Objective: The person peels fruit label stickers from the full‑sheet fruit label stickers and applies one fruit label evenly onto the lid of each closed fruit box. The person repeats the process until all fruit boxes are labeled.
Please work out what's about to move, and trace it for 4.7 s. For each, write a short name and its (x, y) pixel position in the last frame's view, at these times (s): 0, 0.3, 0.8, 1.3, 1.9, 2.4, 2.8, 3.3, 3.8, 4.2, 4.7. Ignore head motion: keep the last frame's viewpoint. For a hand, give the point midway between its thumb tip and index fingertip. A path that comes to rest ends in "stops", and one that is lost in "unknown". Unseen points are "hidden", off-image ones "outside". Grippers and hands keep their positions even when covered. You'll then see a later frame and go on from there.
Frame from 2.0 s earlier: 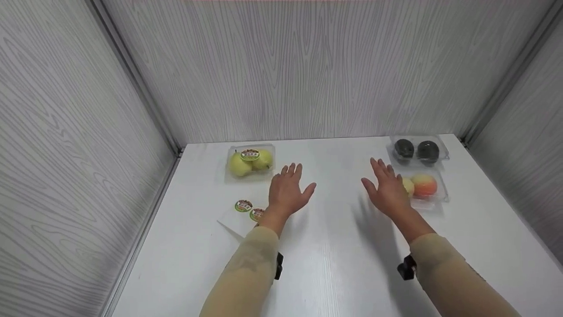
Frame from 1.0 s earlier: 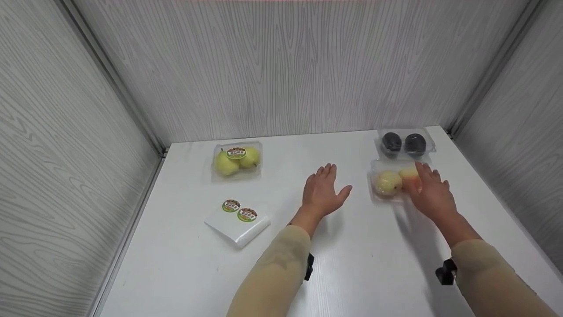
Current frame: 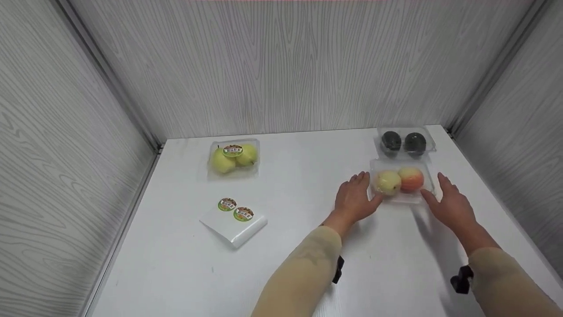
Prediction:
clear plastic box of peaches: (400, 180) (400, 180) (400, 179) (390, 179) (367, 178) (348, 179) (334, 180) (322, 180) (312, 181) (309, 183) (303, 186)
left hand: (370, 178) (374, 180) (377, 182) (368, 183) (344, 182) (325, 183) (311, 183) (298, 186) (290, 189) (287, 192) (282, 193)
right hand: (427, 177) (427, 180) (422, 183) (413, 185) (388, 182) (370, 182) (356, 182) (343, 184) (334, 186) (330, 189) (326, 190)

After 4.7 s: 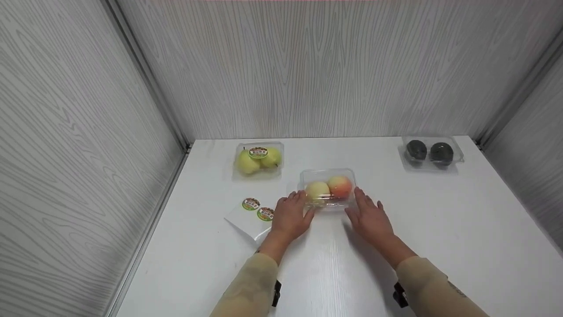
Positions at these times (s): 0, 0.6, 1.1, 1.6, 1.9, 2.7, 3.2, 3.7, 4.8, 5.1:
left hand: (305, 195) (303, 196) (303, 195) (284, 184) (267, 182) (241, 192) (236, 200) (238, 203) (242, 208) (243, 206)
right hand: (349, 195) (346, 195) (347, 194) (345, 189) (328, 193) (282, 221) (276, 229) (275, 235) stops

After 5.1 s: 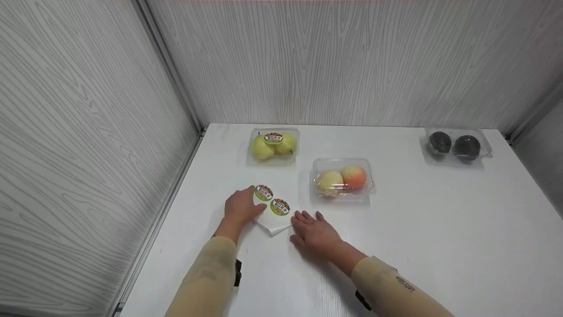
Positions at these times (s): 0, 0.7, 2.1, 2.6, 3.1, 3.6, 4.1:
white sticker backing sheet: (272, 212) (270, 210) (262, 206) (261, 208) (269, 217) (271, 218) (259, 204)
oval fruit label sticker: (263, 193) (264, 191) (265, 187) (265, 189) (265, 192) (265, 186) (262, 172)
left hand: (256, 192) (253, 187) (250, 182) (248, 184) (246, 186) (248, 180) (247, 168)
right hand: (288, 223) (288, 223) (288, 223) (288, 223) (288, 222) (292, 210) (298, 186)

